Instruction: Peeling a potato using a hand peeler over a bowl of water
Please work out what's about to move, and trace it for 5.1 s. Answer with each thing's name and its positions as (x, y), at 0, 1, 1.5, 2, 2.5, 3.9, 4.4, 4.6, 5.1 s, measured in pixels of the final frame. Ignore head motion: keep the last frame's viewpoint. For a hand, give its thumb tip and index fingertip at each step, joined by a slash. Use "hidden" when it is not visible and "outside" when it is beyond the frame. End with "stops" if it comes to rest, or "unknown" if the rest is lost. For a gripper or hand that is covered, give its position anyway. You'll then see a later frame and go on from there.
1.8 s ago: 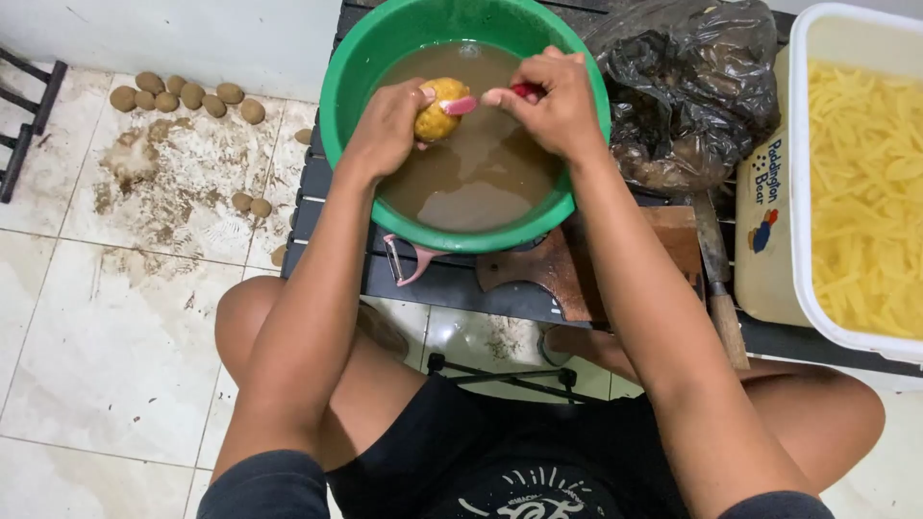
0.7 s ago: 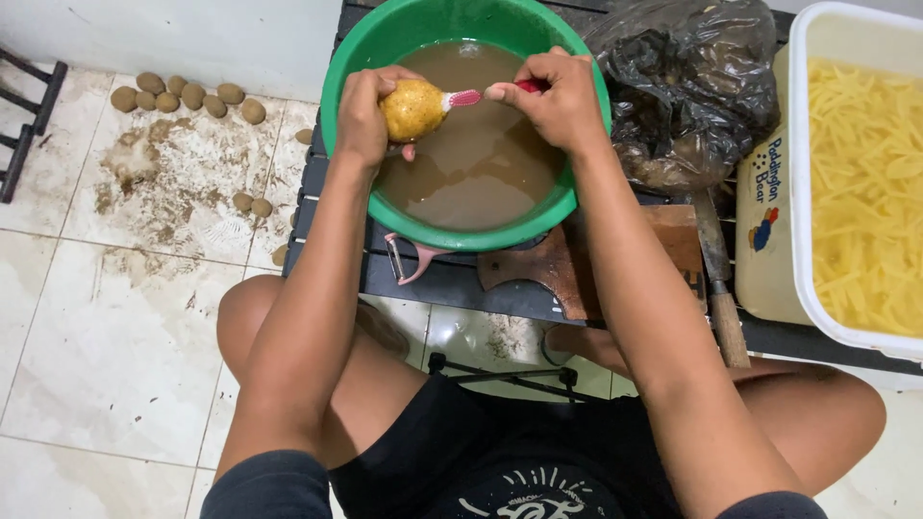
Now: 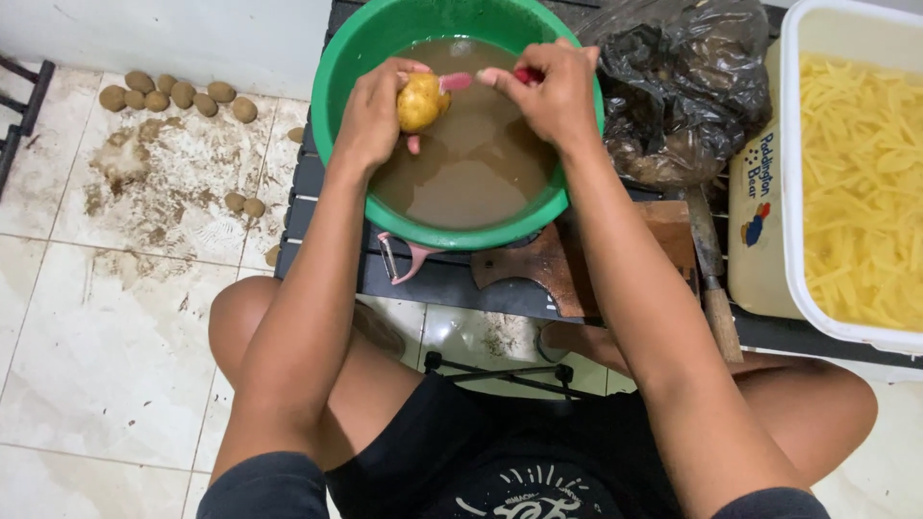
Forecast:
red toothbrush: (490, 78) (482, 98) (487, 94) (483, 103) (485, 98) (484, 101) (487, 91) (484, 100) (495, 79)
left hand: (398, 70)/(431, 80) (413, 89)/(442, 80) (437, 125)/(448, 77) (458, 130)/(436, 80) (462, 141)/(445, 86) (457, 127)/(436, 92) stops
right hand: (480, 77)/(531, 91) (466, 103)/(512, 101) (471, 98)/(515, 99) (464, 110)/(514, 106) (469, 102)/(515, 102) (469, 112)/(514, 100) (475, 95)/(518, 96) (471, 107)/(513, 98) (480, 84)/(523, 91)

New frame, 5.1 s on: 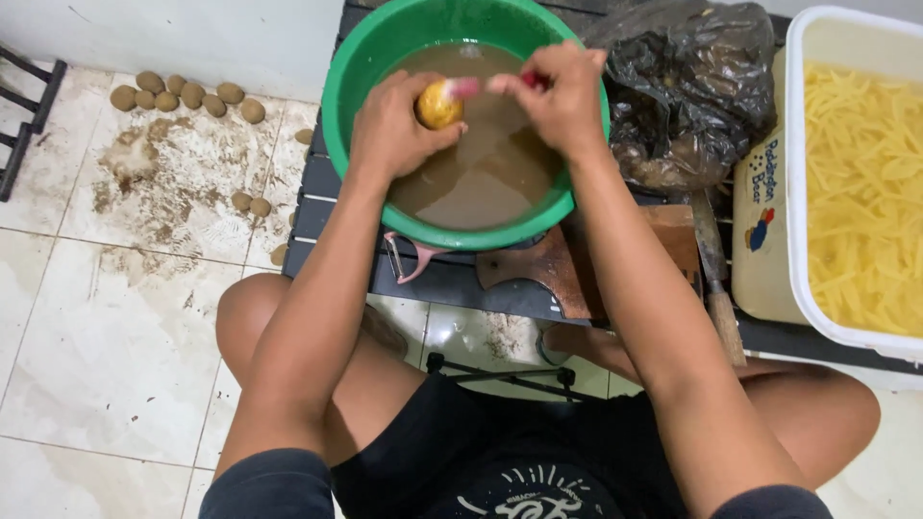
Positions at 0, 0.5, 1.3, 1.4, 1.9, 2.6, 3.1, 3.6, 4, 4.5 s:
yellow potato: (438, 104) (425, 89) (439, 108) (438, 111) (440, 118) (440, 102) stops
red toothbrush: (503, 82) (502, 114) (499, 80) (490, 100) (494, 89) (499, 80) (499, 81) (494, 95) stops
left hand: (460, 128)/(443, 83) (449, 103)/(419, 69) (454, 135)/(439, 79) (452, 142)/(443, 86) (439, 141)/(436, 91) (454, 135)/(449, 72) (447, 133)/(436, 80) (468, 124)/(447, 69) (455, 124)/(452, 70) (450, 135)/(445, 80)
right hand: (488, 86)/(531, 94) (481, 118)/(525, 106) (487, 77)/(530, 92) (476, 100)/(519, 101) (483, 88)/(523, 98) (491, 76)/(525, 93) (488, 79)/(526, 94) (484, 95)/(518, 101) stops

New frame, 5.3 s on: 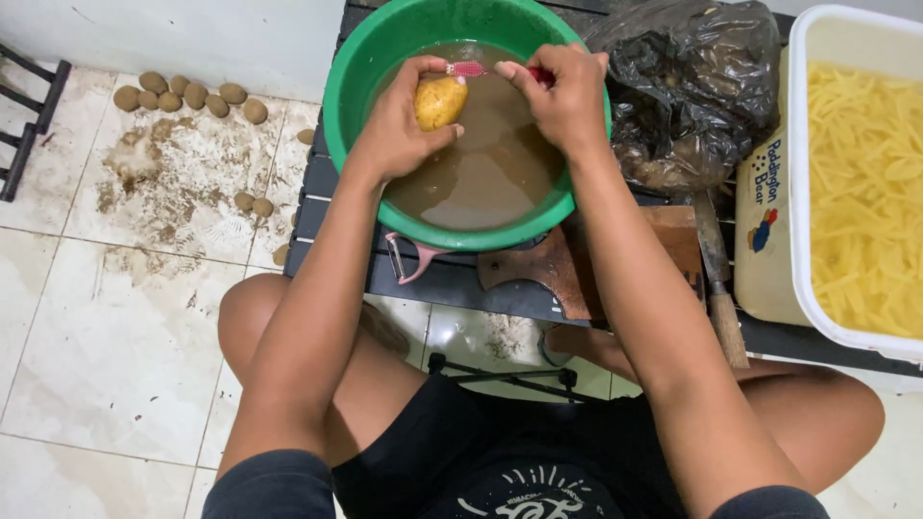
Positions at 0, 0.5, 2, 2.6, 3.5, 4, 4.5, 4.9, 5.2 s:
red toothbrush: (508, 71) (507, 70) (493, 93) (498, 82) (500, 105) (493, 94) (501, 79) (488, 106) (499, 83)
left hand: (457, 129)/(445, 67) (461, 111)/(448, 77) (464, 137)/(451, 73) (453, 132)/(446, 70) (440, 134)/(419, 73) (461, 148)/(448, 86) stops
right hand: (500, 66)/(537, 91) (499, 66)/(534, 90) (482, 94)/(515, 101) (487, 79)/(527, 94) (484, 106)/(526, 102) (480, 95)/(521, 102) (491, 77)/(534, 98) (475, 108)/(514, 109) (484, 89)/(524, 102)

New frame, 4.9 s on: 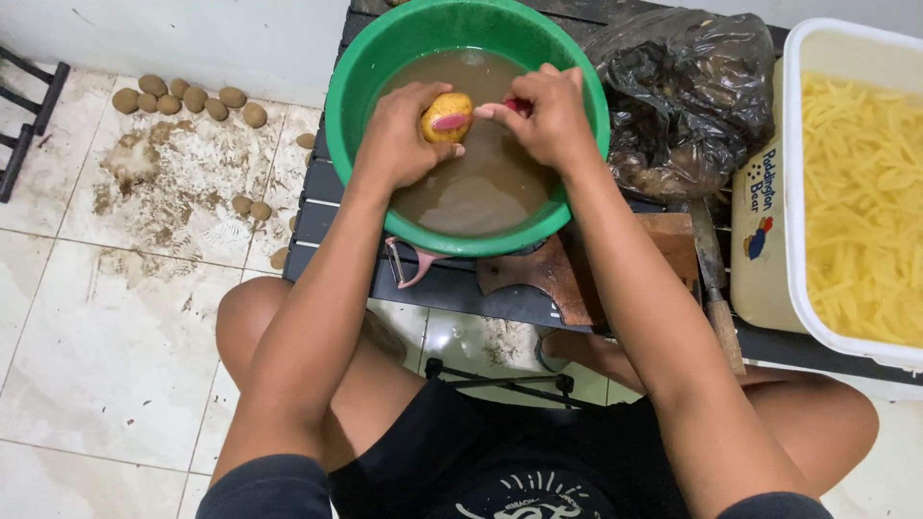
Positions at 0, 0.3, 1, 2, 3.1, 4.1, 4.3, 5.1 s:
yellow potato: (447, 117) (446, 116) (446, 115) (445, 113) (425, 92) (441, 113) stops
red toothbrush: (489, 112) (500, 90) (489, 110) (494, 104) (511, 91) (498, 95) (502, 87) (494, 100)
left hand: (463, 151)/(451, 90) (462, 151)/(449, 90) (464, 151)/(450, 88) (462, 147)/(449, 84) (440, 105)/(429, 60) (463, 143)/(448, 86) stops
right hand: (476, 114)/(514, 115) (485, 96)/(524, 110) (478, 112)/(515, 113) (482, 103)/(520, 112) (493, 89)/(541, 104) (486, 95)/(525, 109) (493, 85)/(537, 105) (484, 102)/(515, 106)

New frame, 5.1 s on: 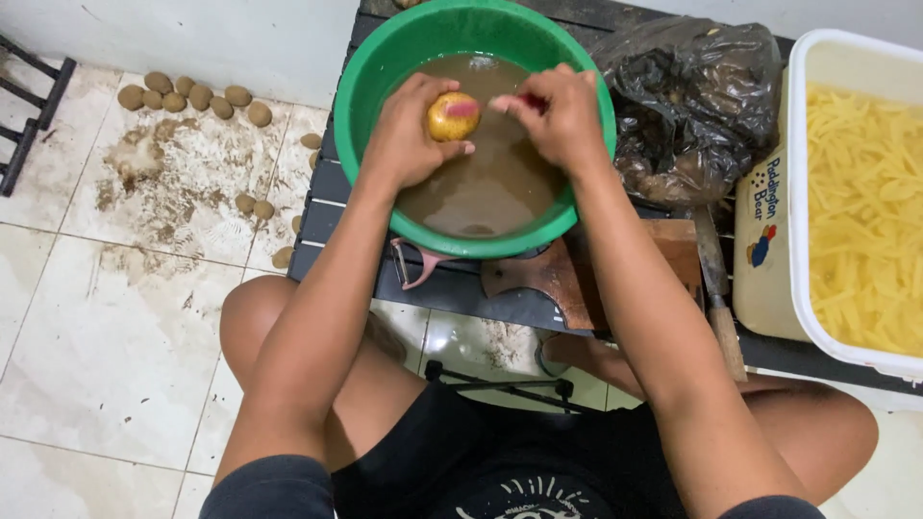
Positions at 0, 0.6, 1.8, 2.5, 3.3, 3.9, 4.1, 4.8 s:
yellow potato: (453, 117) (452, 115) (452, 114) (439, 102) (450, 112) (451, 119) (451, 120) (447, 112)
red toothbrush: (502, 104) (510, 92) (511, 90) (521, 90) (511, 88) stops
left hand: (475, 149)/(457, 88) (476, 145)/(457, 84) (470, 145)/(456, 78) (461, 135)/(443, 76) (456, 145)/(457, 88) (470, 148)/(458, 86) (465, 149)/(463, 87) (469, 138)/(446, 81)
right hand: (492, 105)/(522, 110) (502, 90)/(535, 109) (504, 88)/(539, 110) (513, 84)/(553, 108) (497, 95)/(528, 113) (503, 90)/(541, 108) (498, 95)/(532, 110) (501, 91)/(532, 109)

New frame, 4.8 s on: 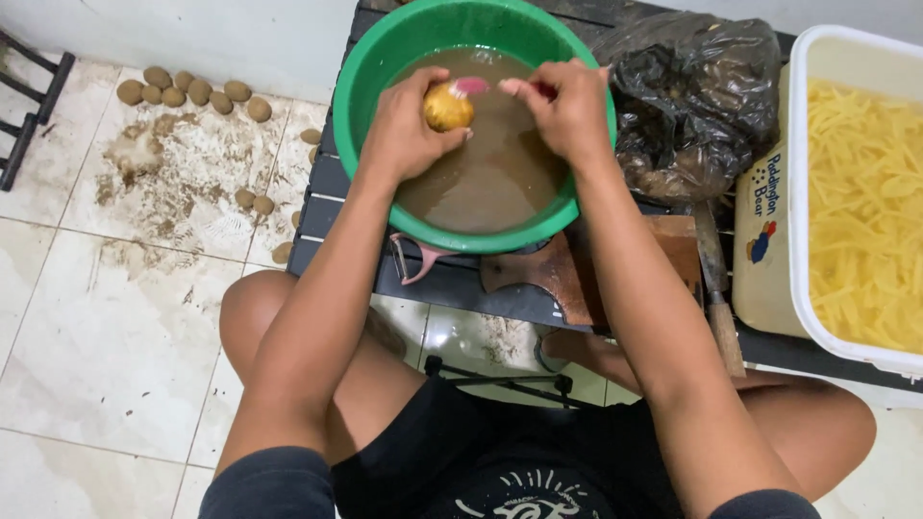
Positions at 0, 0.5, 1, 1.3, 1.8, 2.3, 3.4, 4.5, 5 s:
red toothbrush: (511, 87) (509, 88) (501, 104) (507, 95) (515, 84) (497, 110) (504, 97) (517, 98) (511, 89)
left hand: (468, 133)/(446, 76) (469, 137)/(456, 81) (480, 134)/(462, 90) (462, 140)/(454, 88) (454, 138)/(434, 86) (472, 149)/(448, 94) (475, 139)/(450, 82) (461, 126)/(439, 67) (473, 135)/(458, 81)
right hand: (501, 86)/(532, 103) (502, 84)/(531, 102) (491, 104)/(521, 107) (498, 95)/(526, 107) (506, 80)/(533, 99) (490, 111)/(519, 114) (495, 96)/(521, 102) (499, 101)/(538, 106) (501, 86)/(536, 102)

